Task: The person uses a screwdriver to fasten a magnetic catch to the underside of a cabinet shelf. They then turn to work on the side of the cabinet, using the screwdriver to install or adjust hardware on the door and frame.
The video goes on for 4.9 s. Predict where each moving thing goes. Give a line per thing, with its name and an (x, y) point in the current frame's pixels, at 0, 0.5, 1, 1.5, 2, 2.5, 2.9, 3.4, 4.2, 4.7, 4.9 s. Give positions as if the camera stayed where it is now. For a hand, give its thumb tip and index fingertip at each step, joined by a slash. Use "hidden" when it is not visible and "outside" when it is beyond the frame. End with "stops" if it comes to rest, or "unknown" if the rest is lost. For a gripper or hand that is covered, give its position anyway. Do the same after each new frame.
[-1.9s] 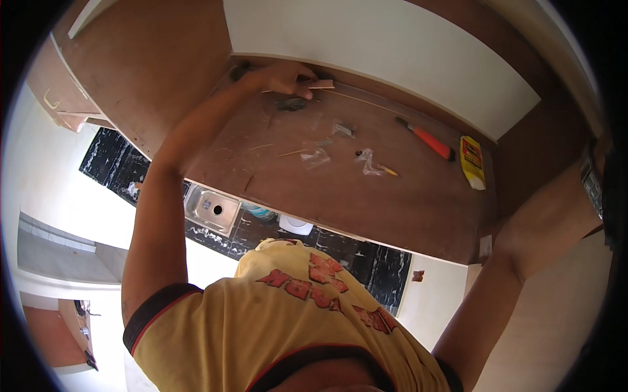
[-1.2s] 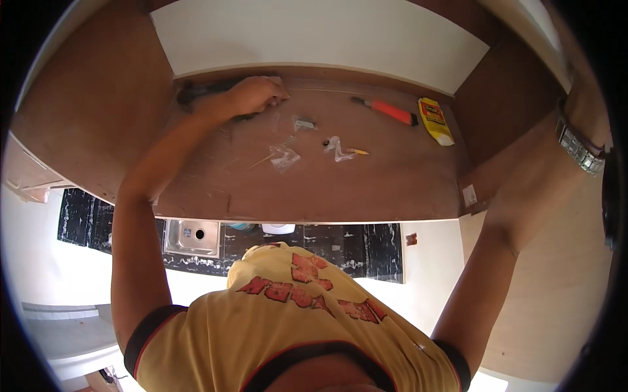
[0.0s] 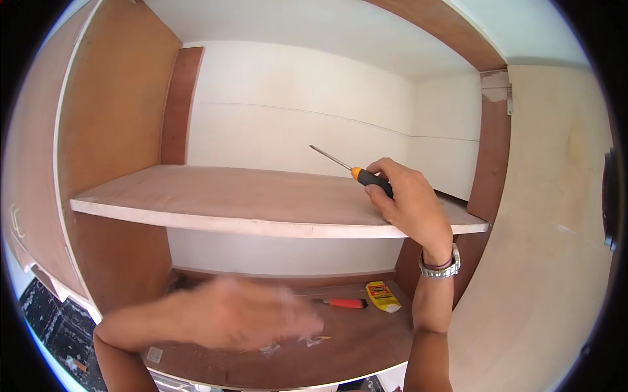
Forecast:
black and yellow screwdriver: (361, 175) (373, 155) outside stops
left hand: (292, 333)/(311, 320) (339, 2)/(335, 4) (353, 1)/(355, 3) outside outside outside outside outside outside stops
right hand: (373, 188)/(376, 176) (383, 167)/(388, 157) outside outside stops

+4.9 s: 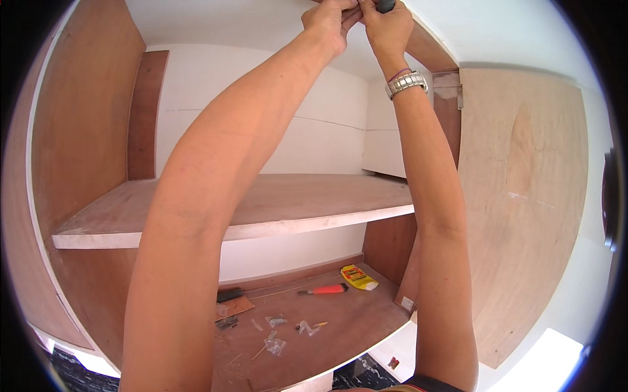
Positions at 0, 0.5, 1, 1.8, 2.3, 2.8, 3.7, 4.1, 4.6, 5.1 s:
black and yellow screwdriver: (385, 5) (409, 17) (367, 68) (348, 50) (347, 51) (346, 51) (352, 51) stops
left hand: (351, 0)/outside outside outside outside outside stops
right hand: outside/(373, 1) (381, 10)/(385, 17) (369, 81)/(366, 82) (350, 57)/(336, 69) (344, 59)/(346, 54) (334, 68)/(353, 62) (343, 64)/(344, 64) (357, 58)/(349, 58) (348, 66)/(350, 63) (346, 63)/(353, 63)

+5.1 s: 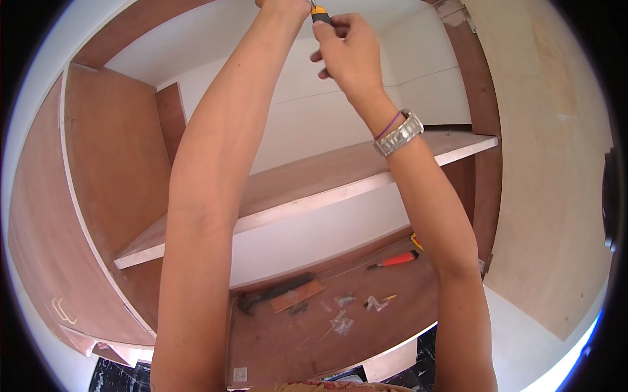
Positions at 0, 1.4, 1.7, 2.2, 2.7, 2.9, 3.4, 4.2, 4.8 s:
right hand: (318, 29)/(330, 25) (327, 28)/(333, 24) (324, 24)/(336, 21) (319, 32)/(336, 19) (318, 29)/(333, 19) (323, 25)/(330, 19) (319, 26)/(333, 19) (317, 27)/(329, 23) (313, 17)/(307, 27)

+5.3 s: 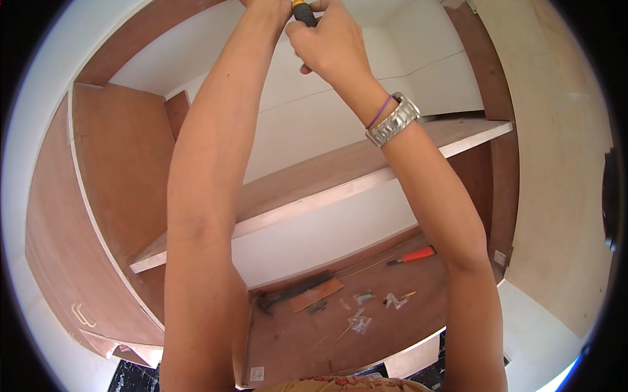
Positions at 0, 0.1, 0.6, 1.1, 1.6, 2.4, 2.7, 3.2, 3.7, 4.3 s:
black and yellow screwdriver: (301, 10) (307, 8) (308, 7) (300, 9) (304, 8) (302, 8) (309, 9) (309, 10) (303, 6) outside
right hand: (296, 21)/(303, 14) (307, 18)/(316, 3) (308, 17)/(308, 19) (299, 20)/(300, 27) (302, 20)/(302, 31) (304, 20)/(309, 32) (307, 18)/(313, 29) (305, 20)/(313, 16) (306, 12)/(307, 5) outside

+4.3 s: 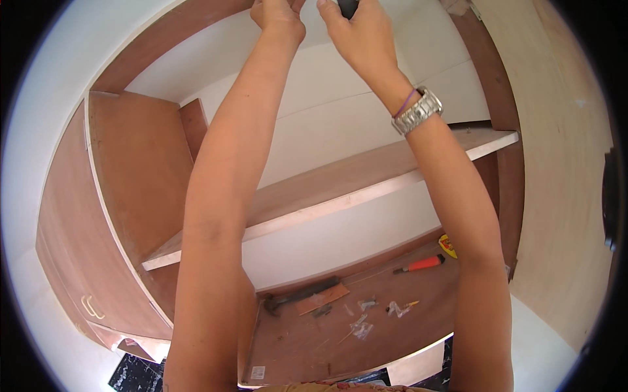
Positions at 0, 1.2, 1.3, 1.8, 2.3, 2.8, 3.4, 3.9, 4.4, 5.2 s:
black and yellow screwdriver: (347, 6) (326, 2) (326, 2) outside (346, 10) (336, 13) (332, 13) (329, 12) (327, 12) (350, 32)
right hand: (333, 1)/outside outside outside outside/(370, 9) (352, 24)/(358, 14) (338, 29)/(345, 18) (337, 24)/(340, 14) (330, 22)/(334, 11) (329, 27)/(339, 15) (356, 49)/(360, 38)

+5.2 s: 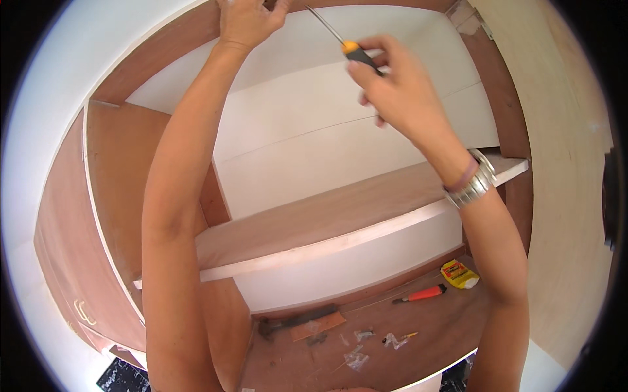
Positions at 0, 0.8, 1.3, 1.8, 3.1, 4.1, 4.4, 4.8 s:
black and yellow screwdriver: (353, 51) (408, 147) (409, 148) (406, 148) (403, 150) stops
left hand: outside (280, 7)/outside (284, 6)/outside outside (252, 19)/outside outside outside outside
right hand: (360, 70)/(365, 59) (413, 157)/(415, 144) (413, 156)/(416, 145) (413, 155)/(415, 148) (413, 159)/(412, 150) stops

